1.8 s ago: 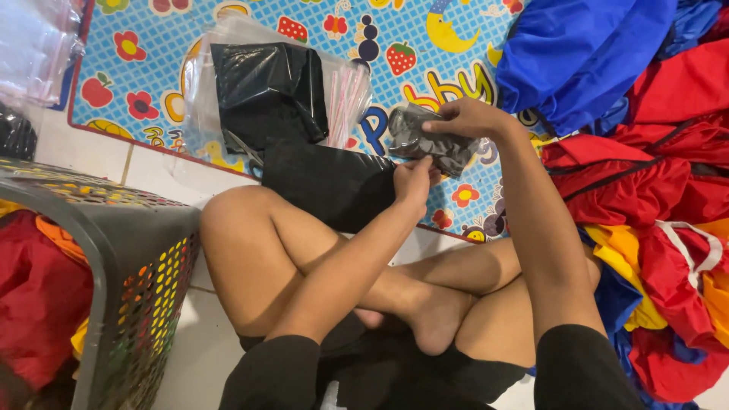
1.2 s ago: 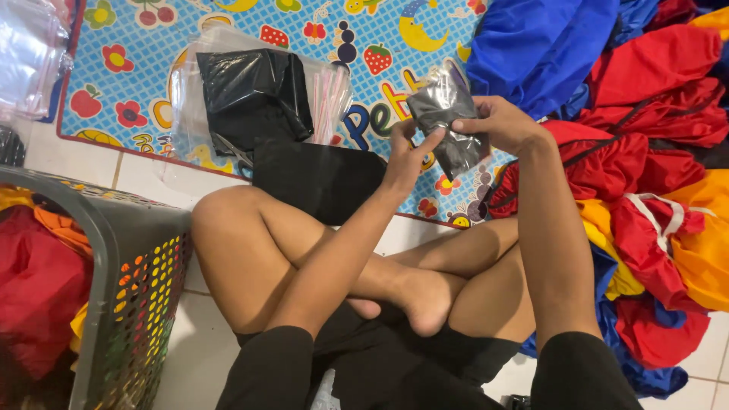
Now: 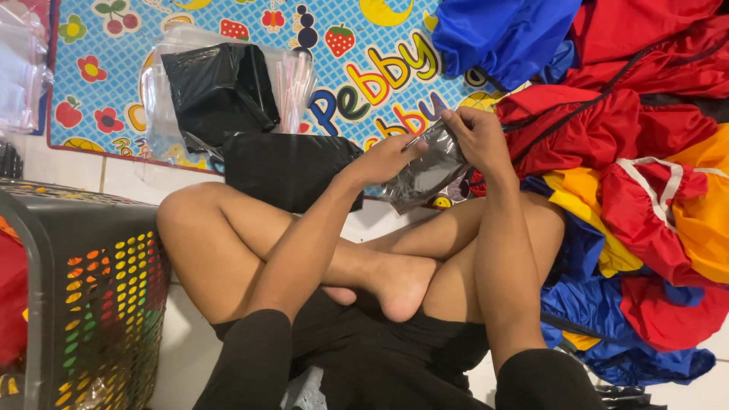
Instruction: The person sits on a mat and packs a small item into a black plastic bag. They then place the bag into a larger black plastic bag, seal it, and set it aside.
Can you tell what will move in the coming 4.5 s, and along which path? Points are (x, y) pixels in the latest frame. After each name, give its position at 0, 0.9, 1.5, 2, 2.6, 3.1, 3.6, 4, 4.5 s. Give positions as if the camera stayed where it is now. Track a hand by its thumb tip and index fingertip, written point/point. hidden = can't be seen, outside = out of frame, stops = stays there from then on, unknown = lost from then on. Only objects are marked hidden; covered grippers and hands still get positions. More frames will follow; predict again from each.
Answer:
small dark item in clear plastic wrap: (426, 166) (416, 165) (418, 162) (407, 170) (418, 135) (397, 141) (403, 165) (401, 157) (393, 147)
black plastic mailer bag: (292, 170) (292, 170) (292, 170) (300, 176) (305, 164) (306, 163) (308, 161) (304, 161) (307, 149)
left hand: (430, 139)/(428, 149) (417, 126)/(410, 158) (408, 120)/(408, 137) (319, 163)/(302, 164) (346, 148)/(354, 132) (335, 124)/(348, 96) (358, 161)/(350, 145) (348, 150)/(346, 150) (357, 141)/(357, 133)
right hand: (443, 111)/(450, 134) (433, 117)/(435, 138) (433, 117)/(439, 137) (423, 124)/(426, 137) (448, 98)/(449, 119) (426, 108)/(441, 135) (427, 131)/(431, 149) (431, 121)/(433, 140) (425, 118)/(426, 143)

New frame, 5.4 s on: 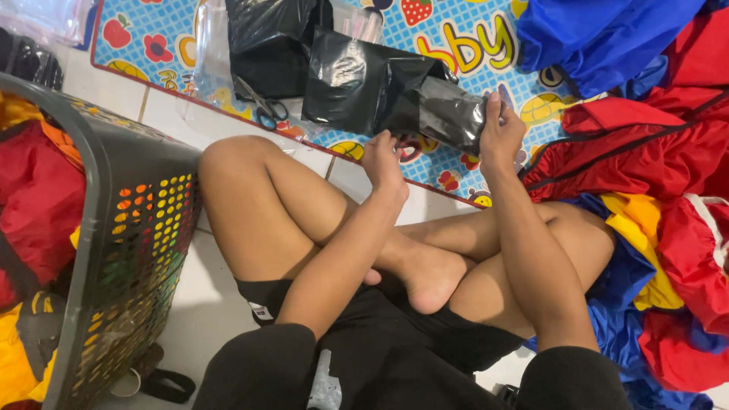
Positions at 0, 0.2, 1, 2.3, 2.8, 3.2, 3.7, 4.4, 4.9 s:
black plastic mailer bag: (374, 87) (379, 90) (384, 89) (455, 87) (454, 107) (454, 99) (459, 109) (455, 135) (455, 142)
left hand: (390, 128)/(386, 134) (380, 117)/(383, 128) (426, 99)/(378, 122) (469, 128)/(452, 107) (437, 106)/(427, 109) (444, 108)/(423, 93) (435, 104)/(434, 94) (413, 103)/(391, 102) (454, 105)/(459, 74)
right hand: (495, 96)/(486, 109) (494, 93)/(486, 111) (494, 91)/(480, 108) (486, 114)/(499, 101) (474, 114)/(479, 123) (488, 111)/(483, 107) (609, 109)/(589, 116) (493, 134)/(494, 133) (473, 103)/(478, 75)

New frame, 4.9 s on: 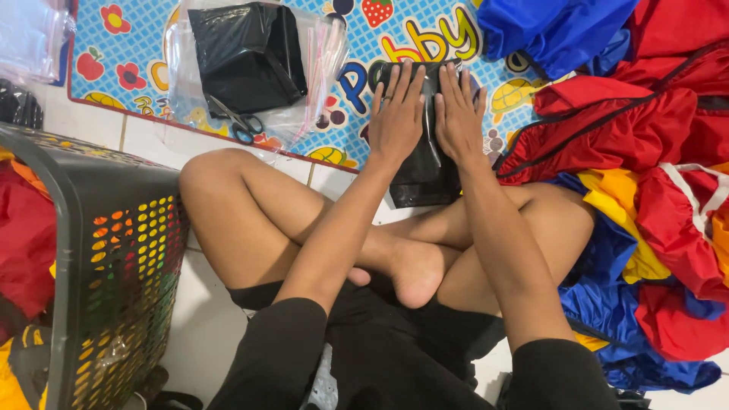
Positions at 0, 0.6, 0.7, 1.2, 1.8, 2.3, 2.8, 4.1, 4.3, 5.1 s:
black plastic mailer bag: (424, 134) (425, 130) (425, 129) (423, 130) (402, 122) (410, 117) (410, 117) (404, 122) (403, 123) (427, 105)
left hand: (421, 98)/(423, 67) (421, 104)/(415, 70) (421, 104)/(416, 70) (420, 103)/(415, 70) (383, 70)/(394, 54) (409, 87)/(408, 53) (408, 86)/(407, 53) (353, 171)/(375, 165) (365, 167)/(367, 165) (397, 130)/(403, 73)
right hand: (439, 95)/(442, 67) (440, 97)/(450, 68) (439, 98)/(450, 68) (438, 98)/(449, 68) (434, 83)/(450, 53) (418, 94)/(437, 63) (414, 91)/(435, 62) (430, 178)/(426, 177) (422, 184)/(425, 182) (481, 97)/(494, 95)

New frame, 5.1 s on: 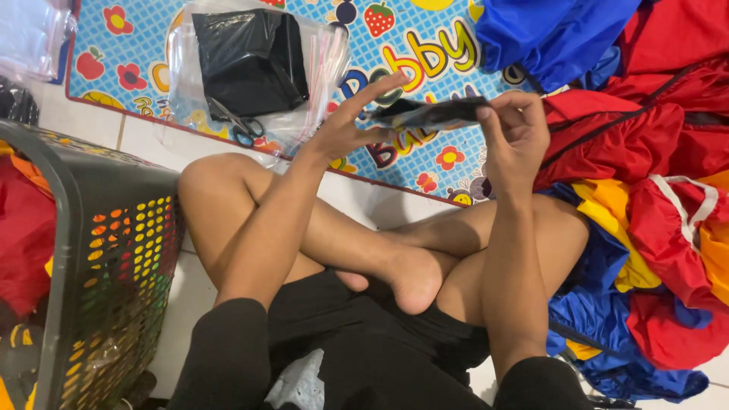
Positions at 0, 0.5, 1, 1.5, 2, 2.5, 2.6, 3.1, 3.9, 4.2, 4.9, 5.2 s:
black plastic mailer bag: (431, 114) (421, 98) (417, 72) (378, 43) (386, 47) (429, 74) (429, 74) (434, 57) (404, 92) (405, 77) (408, 88) (408, 82)
left hand: (400, 138)/(407, 83) (387, 96)/(387, 102) (394, 94)/(392, 93) (353, 59)/(359, 43) (368, 62)/(374, 54) (387, 88)/(387, 91) (399, 85)/(399, 73) (395, 81)/(398, 66) (381, 123)/(374, 129) (384, 101)/(379, 104) (387, 90)/(387, 108) (380, 82)/(377, 97)
right hand: (483, 108)/(495, 107) (461, 110)/(457, 102) (443, 111)/(449, 93) (436, 117)/(433, 110) (458, 103)/(451, 91) (464, 97)/(452, 95) (461, 95)/(451, 89) (459, 86)/(464, 76) (425, 135)/(425, 124) (437, 103)/(431, 101) (452, 90)/(453, 95) (448, 90)/(444, 91)

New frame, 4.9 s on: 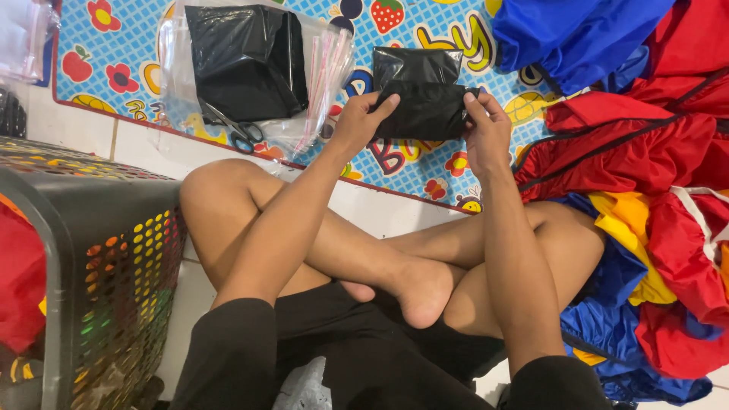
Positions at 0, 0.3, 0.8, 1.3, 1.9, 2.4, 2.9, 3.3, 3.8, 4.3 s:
black plastic mailer bag: (419, 95) (420, 89) (422, 102) (416, 135) (418, 130) (427, 124) (431, 124) (431, 123) (433, 121) (427, 106)
left hand: (396, 97)/(396, 115) (389, 90)/(386, 104) (392, 93)/(392, 89) (389, 111)/(381, 120) (453, 152)/(452, 115) (448, 132)/(457, 96) (451, 128)/(459, 92) (450, 128)/(456, 92) (449, 111)/(458, 83) (394, 60)/(389, 84)
right hand: (467, 97)/(467, 102) (462, 97)/(457, 97) (470, 91)/(459, 98) (465, 104)/(459, 119) (466, 101)/(460, 119) (481, 100)/(468, 119) (515, 111)/(502, 114) (491, 109)/(474, 118) (478, 103)/(475, 114) (478, 94)/(476, 109)

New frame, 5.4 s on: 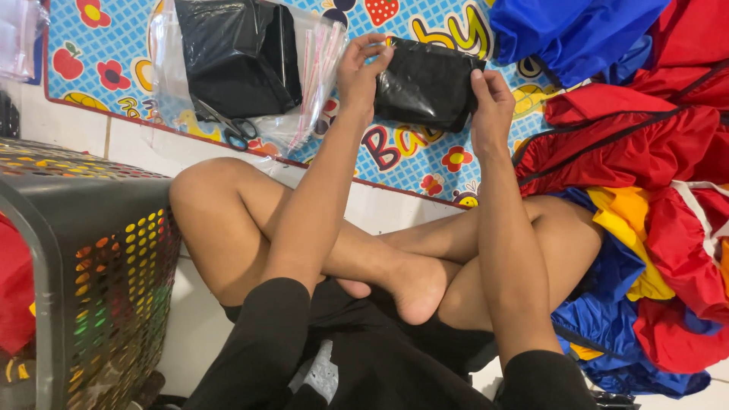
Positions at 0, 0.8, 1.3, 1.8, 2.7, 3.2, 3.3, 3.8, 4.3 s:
black plastic mailer bag: (426, 84) (424, 117) (426, 118) (426, 114) (426, 112) (424, 113) (423, 113) (412, 115) (413, 114)
left hand: (392, 53)/(384, 43) (394, 73)/(394, 68) (432, 103)/(441, 81) (444, 114)/(440, 78) (443, 107)/(438, 67) (431, 105)/(426, 62) (417, 88)/(408, 47) (364, 88)/(369, 98) (398, 80)/(386, 78)
right hand: (476, 74)/(473, 85) (472, 100)/(464, 118) (470, 101)/(462, 115) (467, 94)/(460, 109) (464, 92)/(469, 104) (439, 91)/(430, 88) (435, 90)/(427, 89) (411, 108)/(419, 90) (409, 107)/(418, 90)

